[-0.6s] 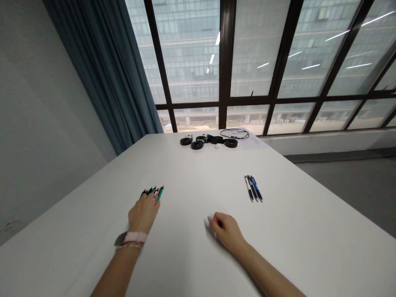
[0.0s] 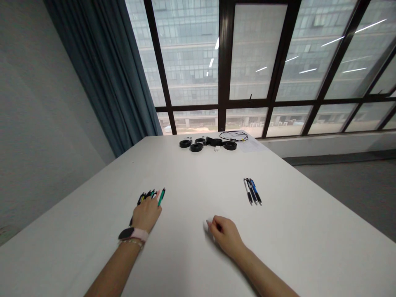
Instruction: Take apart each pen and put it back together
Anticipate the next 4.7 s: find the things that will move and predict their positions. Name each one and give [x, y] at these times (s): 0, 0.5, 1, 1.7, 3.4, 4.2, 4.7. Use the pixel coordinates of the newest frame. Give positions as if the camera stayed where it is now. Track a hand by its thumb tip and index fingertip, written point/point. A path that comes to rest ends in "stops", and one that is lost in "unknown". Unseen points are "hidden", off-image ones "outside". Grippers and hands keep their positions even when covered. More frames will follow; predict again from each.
green and black pen (barrel): [161, 200] [207, 207] [209, 208] [207, 207] [192, 213] stops
left hand: [156, 205]/[157, 203] [204, 207]/[204, 210] [199, 205]/[199, 215] [201, 225]/[201, 238] [202, 214]/[202, 223] [201, 213]/[201, 222] unknown
right hand: [210, 222]/[217, 233] [214, 215]/[220, 227] [215, 214]/[221, 226] [207, 216]/[209, 220] [208, 217]/[208, 237] stops

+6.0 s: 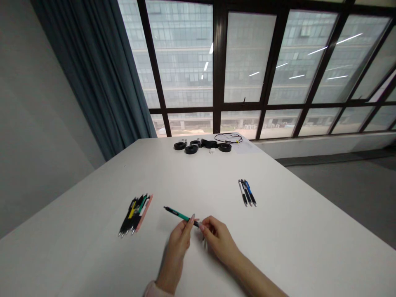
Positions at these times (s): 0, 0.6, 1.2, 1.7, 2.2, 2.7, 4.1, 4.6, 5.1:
green and black pen (barrel): [181, 216] [179, 216] [162, 218] [175, 217] [188, 220] [193, 222] [202, 211] stops
thin ink refill: hidden hidden [198, 218] [212, 209] [210, 209] [207, 215] stops
left hand: [194, 217]/[194, 226] [192, 215]/[194, 223] [175, 213]/[177, 217] [186, 215]/[181, 226] [194, 217]/[189, 232] [199, 220]/[192, 237] [204, 214]/[201, 220] [195, 221]/[196, 229] [192, 226]/[193, 236]
right hand: [200, 225]/[201, 232] [201, 225]/[203, 231] [207, 215]/[212, 223] [220, 211]/[219, 216] [220, 214]/[218, 216] [218, 213]/[216, 216] [217, 214]/[213, 216] [219, 219]/[213, 212] [218, 219]/[213, 215]

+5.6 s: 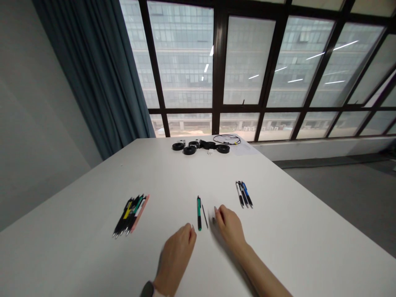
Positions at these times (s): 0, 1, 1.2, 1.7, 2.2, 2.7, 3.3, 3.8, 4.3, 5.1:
green and black pen (barrel): [199, 213] [199, 213] [199, 213] [199, 213] [199, 213] [199, 213] [198, 212] [196, 213] [176, 204] [173, 206]
thin ink refill: [205, 216] [205, 216] [205, 216] [205, 216] [204, 214] [202, 214] [202, 214] [205, 212] [197, 216] [193, 222]
small silver pen tip cone: [213, 219] [213, 219] [213, 219] [213, 219] hidden hidden hidden hidden [200, 208] [196, 214]
left hand: [189, 229]/[191, 239] [192, 233]/[195, 241] [192, 233]/[194, 241] [192, 233]/[194, 242] [192, 233]/[195, 242] [192, 232]/[195, 240] [197, 223]/[196, 227] [196, 223]/[195, 231] [185, 207]/[184, 213] [182, 207]/[182, 213]
right hand: [217, 209]/[217, 219] [221, 205]/[221, 217] [220, 208]/[220, 219] [218, 212]/[215, 207] [209, 220]/[202, 209] [208, 221]/[201, 210] [206, 220]/[200, 211] [211, 219]/[203, 208] [201, 218]/[201, 210] [197, 223]/[197, 216]

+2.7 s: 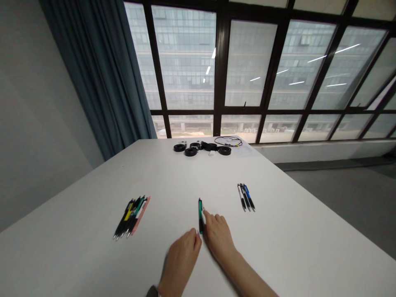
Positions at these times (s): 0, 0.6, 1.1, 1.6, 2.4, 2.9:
green and black pen (barrel): [200, 215] [200, 215] [197, 216] [178, 207] [174, 209] [186, 214]
thin ink refill: [204, 217] [204, 217] [206, 215] [199, 220] [195, 226] [203, 225]
left hand: [194, 235]/[196, 244] [198, 226]/[197, 230] [198, 226]/[197, 235] [187, 210]/[186, 216] [184, 209]/[184, 215] [198, 217]/[195, 229]
right hand: [210, 224]/[203, 213] [208, 224]/[202, 214] [213, 222]/[205, 211] [203, 222]/[202, 213] [199, 227]/[198, 220] [204, 218]/[205, 214]

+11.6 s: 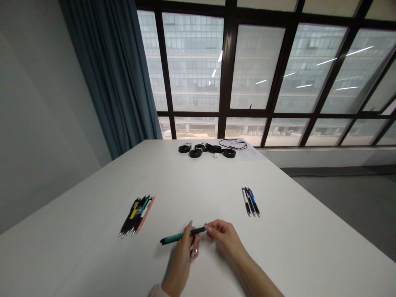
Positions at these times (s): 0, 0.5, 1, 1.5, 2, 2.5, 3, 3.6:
right hand: [206, 227]/[205, 230] [206, 223]/[209, 245] [208, 221]/[212, 247] [206, 226]/[208, 231] [210, 223]/[209, 225] [207, 226]/[205, 227] [209, 225]/[209, 233] [209, 223]/[210, 233]

